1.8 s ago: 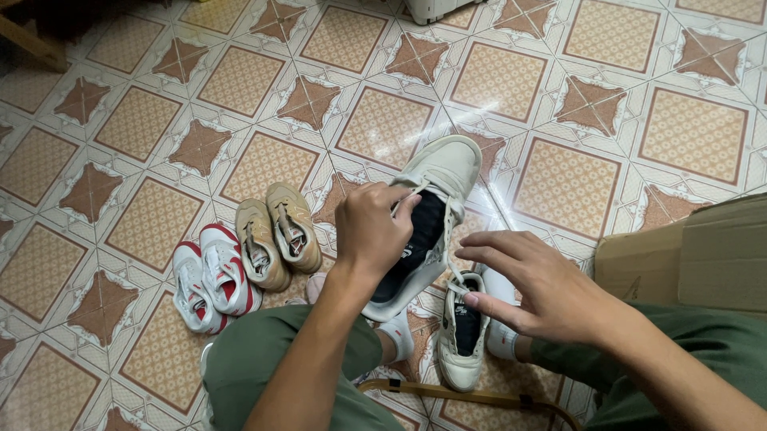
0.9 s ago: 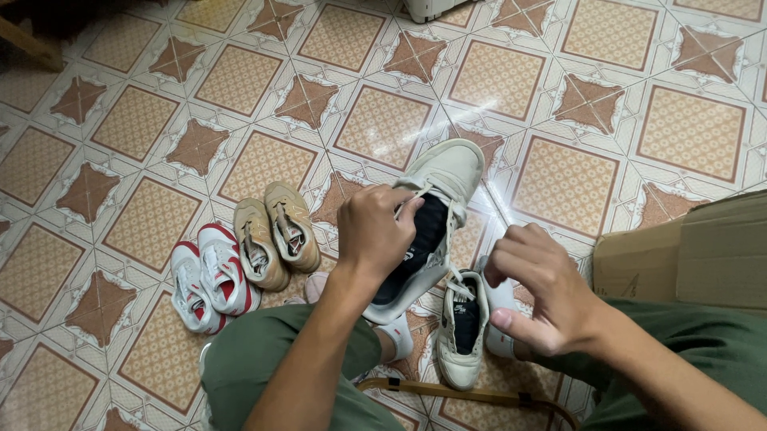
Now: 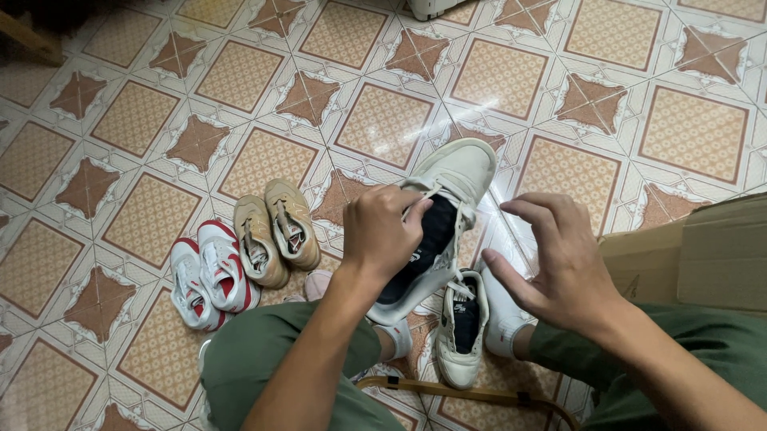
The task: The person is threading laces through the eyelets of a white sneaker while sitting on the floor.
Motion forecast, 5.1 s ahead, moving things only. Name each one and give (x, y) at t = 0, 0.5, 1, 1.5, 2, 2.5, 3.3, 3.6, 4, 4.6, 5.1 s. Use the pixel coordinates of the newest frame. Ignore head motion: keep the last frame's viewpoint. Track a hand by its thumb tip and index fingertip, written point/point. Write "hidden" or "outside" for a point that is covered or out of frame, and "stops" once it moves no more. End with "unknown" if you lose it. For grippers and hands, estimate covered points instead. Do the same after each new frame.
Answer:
white sneaker with black insole: (436, 227) (455, 233) (467, 251) (468, 257) (468, 257) (468, 260) (468, 263) (468, 266) (462, 254) (469, 263) (458, 250)
white shoelace: (459, 233) (477, 228) (482, 231) (483, 236) (475, 226) (469, 221) (471, 227) (468, 223) (478, 235) (473, 224) (483, 246)
left hand: (419, 205)/(421, 201) (447, 218)/(441, 216) (462, 235)/(458, 234) (468, 238)/(464, 238) (464, 231)/(457, 236) (463, 229)/(456, 238) (468, 235)/(459, 244) (463, 231)/(455, 239) (452, 220)/(448, 218) (465, 230)/(458, 235) (445, 216)/(445, 217)
right hand: (489, 253)/(506, 206) (497, 244)/(494, 225) (497, 246)/(499, 227) (495, 254)/(497, 227) (489, 236)/(491, 233) (487, 235)/(486, 232) (489, 239)/(496, 235) (484, 232)/(490, 236) (491, 254)/(496, 261) (481, 238)/(490, 241) (494, 279)/(502, 284)

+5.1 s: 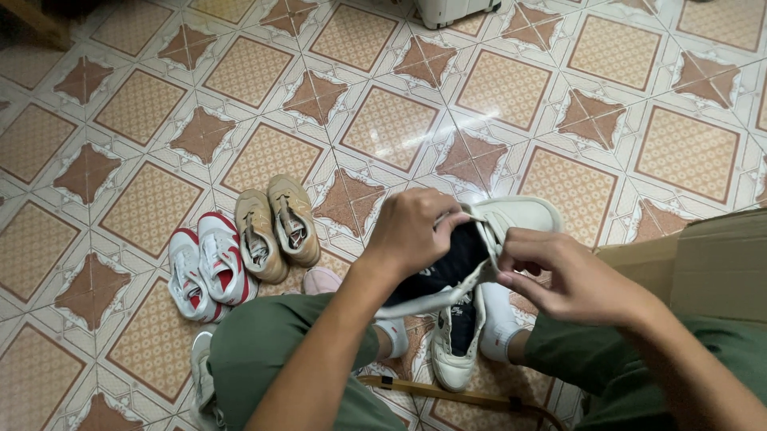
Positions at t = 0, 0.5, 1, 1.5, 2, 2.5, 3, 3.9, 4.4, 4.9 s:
white sneaker with black insole: (467, 249) (472, 260) (463, 248) (464, 238) (484, 264) (458, 231) (450, 220) (450, 237) (385, 189) (444, 237)
white shoelace: (493, 245) (483, 229) (481, 247) (488, 242) (489, 230) (489, 270) (479, 252) (479, 253) (416, 266) (605, 211)
left hand: (456, 215)/(456, 216) (474, 232)/(462, 236) (452, 212)/(445, 214) (461, 213)/(455, 214) (483, 230)/(473, 234) (436, 198)/(438, 198) (443, 197)/(438, 197) (435, 203)/(434, 204) (367, 167)/(367, 167) (436, 211)/(435, 210)
right hand: (502, 278)/(510, 284) (492, 243)/(499, 242) (495, 277)/(500, 287) (503, 257)/(506, 268) (498, 249)/(505, 250) (525, 356)/(547, 369) (490, 326)/(496, 316) (515, 314)/(531, 321) (504, 400)/(512, 393) outside

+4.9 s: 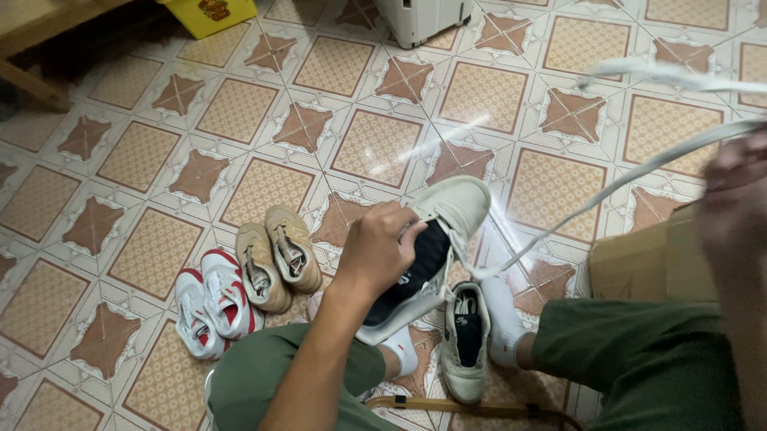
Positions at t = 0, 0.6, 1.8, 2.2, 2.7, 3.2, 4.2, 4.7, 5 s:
white sneaker with black insole: (424, 251) (444, 243) (478, 223) (480, 258) (465, 266) (455, 297) (483, 239) (481, 245) (480, 247)
white shoelace: (587, 206) (480, 233) (495, 204) hidden hidden hidden (456, 251) (449, 256) (450, 256)
left hand: (414, 227)/(412, 227) (438, 223)/(429, 226) (477, 254)/(483, 242) (461, 271)/(464, 237) (459, 290)/(459, 246) (433, 318)/(449, 267) (451, 267)/(444, 236) (452, 274)/(442, 234) (448, 272)/(442, 240)
right hand: outside/(754, 144) (545, 231)/(535, 197) (492, 241)/(486, 230) (490, 247)/(482, 254) (473, 266)/(475, 273) (464, 287)/(455, 297) (456, 264)/(462, 266) (457, 268)/(454, 269) (452, 272)/(455, 277)

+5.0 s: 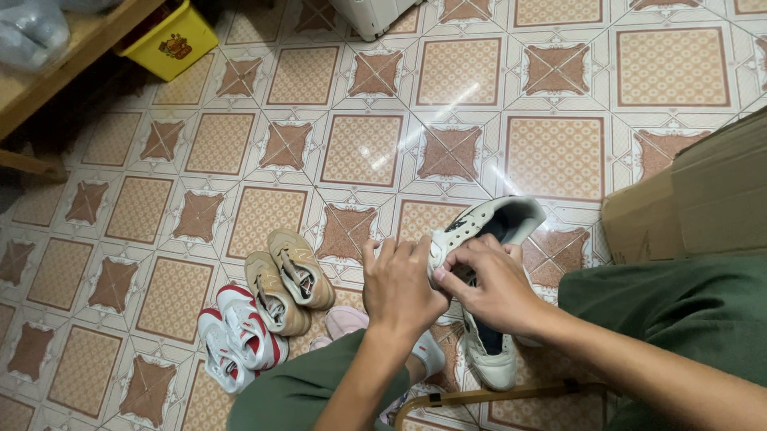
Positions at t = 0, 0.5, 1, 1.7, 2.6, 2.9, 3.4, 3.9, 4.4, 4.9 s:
white sneaker with black insole: (465, 242) (454, 274) (465, 259) (465, 298) (456, 271) (461, 287) (457, 274) (460, 263) (444, 277) (453, 265)
white shoelace: (437, 257) (439, 269) (442, 262) (443, 309) (447, 302) (442, 311) (436, 296) (461, 288) (438, 313) (447, 293)
left hand: (438, 275)/(426, 243) (440, 281)/(427, 253) (428, 272)/(428, 268) (446, 274)/(429, 274) (433, 264)/(428, 266) (428, 271)/(425, 275) (422, 273)/(420, 271) (428, 268)/(426, 269) (422, 269)/(417, 269) (426, 279)/(425, 265)
right hand: (442, 274)/(448, 277) (460, 281)/(458, 280) (466, 268)/(467, 267) (464, 315)/(466, 318) (462, 287)/(460, 284) (460, 305)/(465, 309) (459, 286)/(459, 291) (482, 235)/(487, 236) (449, 301)/(452, 301) (458, 272)/(462, 276)

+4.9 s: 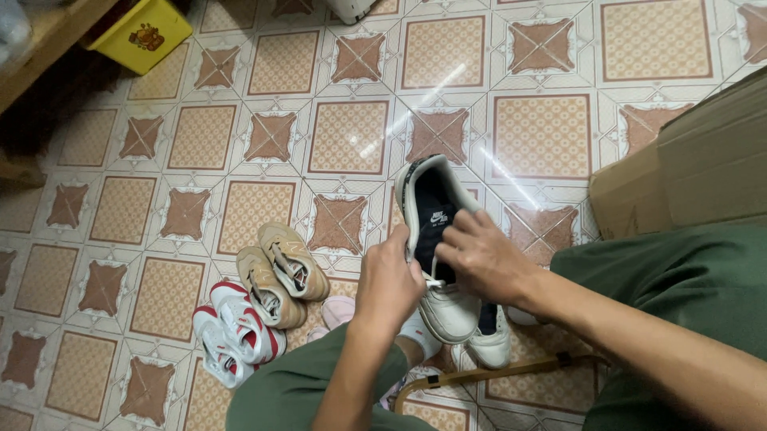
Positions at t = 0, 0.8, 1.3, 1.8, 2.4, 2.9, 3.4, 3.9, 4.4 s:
white sneaker with black insole: (439, 247) (432, 270) (437, 266) (453, 265) (460, 277) (438, 265) (452, 278) (470, 268) (461, 324)
white shoelace: (434, 275) (445, 253) (452, 239) (451, 242) (494, 235) (472, 228) (470, 227) (479, 233) (499, 162)
left hand: (412, 263)/(410, 249) (418, 266)/(409, 259) (415, 268)/(410, 258) (419, 273)/(417, 259) (429, 281)/(427, 272) (417, 266)/(411, 258) (414, 277)/(411, 267) (428, 281)/(428, 269) (425, 307)/(434, 299)
right hand: (444, 253)/(448, 257) (460, 272)/(438, 260) (429, 284)/(440, 286) (480, 193)/(485, 197) (525, 145)/(525, 131) (442, 295)/(442, 289) (443, 281)/(446, 283) (523, 148)/(524, 153) (621, 70)/(620, 78)

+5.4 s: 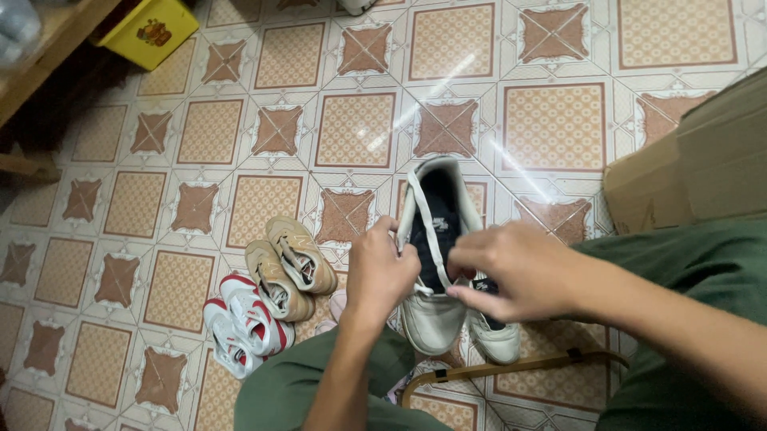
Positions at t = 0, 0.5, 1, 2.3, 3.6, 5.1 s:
white sneaker with black insole: (435, 251) (415, 250) (447, 300) (455, 283) (464, 225) (425, 244)
white shoelace: (429, 233) (408, 226) (426, 281) (445, 276) (444, 254) hidden
left hand: (405, 250)/(404, 237) (386, 243)/(382, 233) (402, 248)/(393, 230) (418, 241)/(418, 243) (431, 240)/(439, 220) (427, 287)/(401, 252)
right hand: (459, 283)/(456, 275) (442, 291)/(437, 284) (452, 278)/(454, 284) (462, 276)/(469, 283) (440, 270)/(442, 278) unknown

